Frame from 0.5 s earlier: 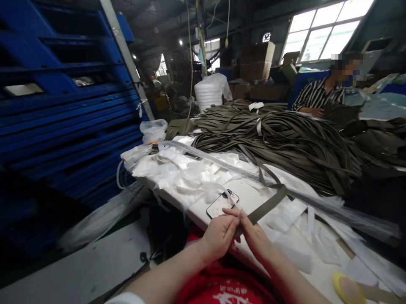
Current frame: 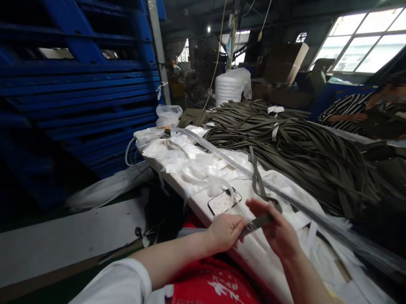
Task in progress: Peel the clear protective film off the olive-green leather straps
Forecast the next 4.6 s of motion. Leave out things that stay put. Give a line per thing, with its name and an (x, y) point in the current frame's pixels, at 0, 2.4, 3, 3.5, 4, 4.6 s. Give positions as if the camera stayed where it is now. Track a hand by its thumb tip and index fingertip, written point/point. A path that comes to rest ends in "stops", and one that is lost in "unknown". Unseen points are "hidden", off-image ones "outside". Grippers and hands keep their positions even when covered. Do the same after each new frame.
olive-green leather strap: (261, 221) outside outside outside outside outside
clear plastic film sleeve: (246, 230) (338, 190) (316, 231) (309, 247) (322, 249) (290, 216)
left hand: (250, 220)/(245, 239) (374, 165)/(345, 194) outside/(374, 216) outside outside outside/(385, 176)

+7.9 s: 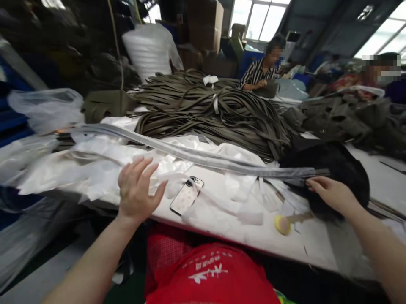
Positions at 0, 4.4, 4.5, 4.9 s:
left hand: (164, 180)/(159, 163) (215, 144)/(209, 134) (228, 169)/(225, 158) (232, 227)/(231, 246)

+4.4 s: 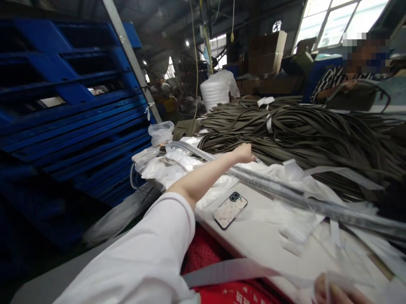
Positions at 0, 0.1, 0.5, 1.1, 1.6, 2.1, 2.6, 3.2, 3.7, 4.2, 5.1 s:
clear plastic film sleeve: hidden hidden (269, 252) (259, 252) (253, 248) (260, 259) (253, 245) (245, 251) (240, 251) (242, 246) (238, 240)
left hand: (262, 162)/(258, 152) (275, 189)/(272, 177) (274, 256)/(272, 280) (254, 244)/(259, 268) (245, 242)/(260, 261) (253, 266)/(255, 289) (247, 248)/(259, 270) (233, 229)/(239, 236) (240, 233)/(229, 246) (234, 225)/(244, 238) (226, 219)/(232, 234)

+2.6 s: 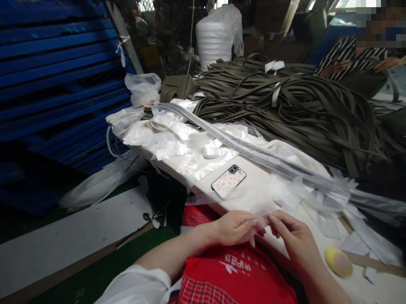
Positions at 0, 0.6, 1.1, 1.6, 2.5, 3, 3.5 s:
clear plastic film sleeve: (261, 216) (251, 221) (245, 221) (249, 217) (249, 213) (253, 208) (256, 207)
left hand: (260, 221)/(264, 237) (240, 202)/(244, 208) (248, 205)/(233, 216) (243, 198)/(250, 209) (239, 193)/(242, 207) (250, 217)/(253, 217) (253, 215)/(251, 226)
right hand: (270, 218)/(270, 229) (268, 219)/(272, 226) (261, 218)/(264, 225) (262, 216)/(262, 222) (262, 212)/(259, 211) (268, 211)/(263, 209) (278, 215)/(273, 209)

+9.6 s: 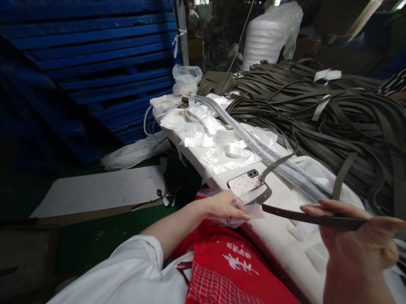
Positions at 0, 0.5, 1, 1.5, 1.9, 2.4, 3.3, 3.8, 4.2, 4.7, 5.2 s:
clear plastic film sleeve: (244, 215) (240, 220) (237, 220) (235, 223) (234, 220) (240, 227) (249, 216) (240, 213) (252, 206) (240, 217) (246, 212)
olive-green leather strap: (311, 219) (285, 207) (262, 207) (259, 207) (259, 204) (270, 211) (275, 205) (273, 198) (274, 196) (274, 212) (276, 204)
left hand: (251, 221)/(243, 221) (254, 219)/(241, 222) (248, 215)/(244, 219) (252, 212)/(239, 223) (255, 203)/(248, 213) (260, 219)/(253, 218) (255, 207)/(245, 213) (249, 201)/(241, 209) (257, 196)/(248, 204) (241, 211)/(239, 217) (248, 204)/(246, 209)
right hand: (397, 223)/(320, 206) (308, 197)/(272, 196) (266, 195)/(256, 203) (262, 196)/(260, 198) (261, 193)/(261, 201) (265, 197)/(265, 211) (292, 183)/(283, 198) (292, 177)/(288, 194) (299, 175)/(288, 192) (298, 198)/(284, 199) (263, 194)/(249, 191)

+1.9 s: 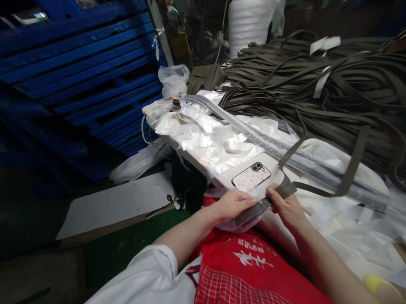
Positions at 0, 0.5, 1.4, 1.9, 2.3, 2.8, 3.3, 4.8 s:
clear plastic film sleeve: (242, 221) (249, 228) (257, 215) (248, 213) (260, 204) (248, 218) (254, 211) (254, 201)
olive-green leather strap: (266, 201) (279, 208) (284, 201) (281, 193) (281, 191) (283, 210) (285, 199) (282, 190)
left hand: (261, 202)/(256, 212) (269, 219)/(262, 217) (263, 204)/(253, 211) (255, 199)/(248, 208) (263, 193)/(255, 203) (248, 213)/(247, 217) (255, 203)/(253, 208) (253, 196)/(249, 202)
right hand: (267, 189)/(269, 197) (271, 193)/(274, 208) (299, 175)/(291, 192) (298, 168)/(296, 187) (306, 165)/(296, 184) (308, 192)/(293, 194) (268, 191)/(254, 189) (307, 164)/(300, 182)

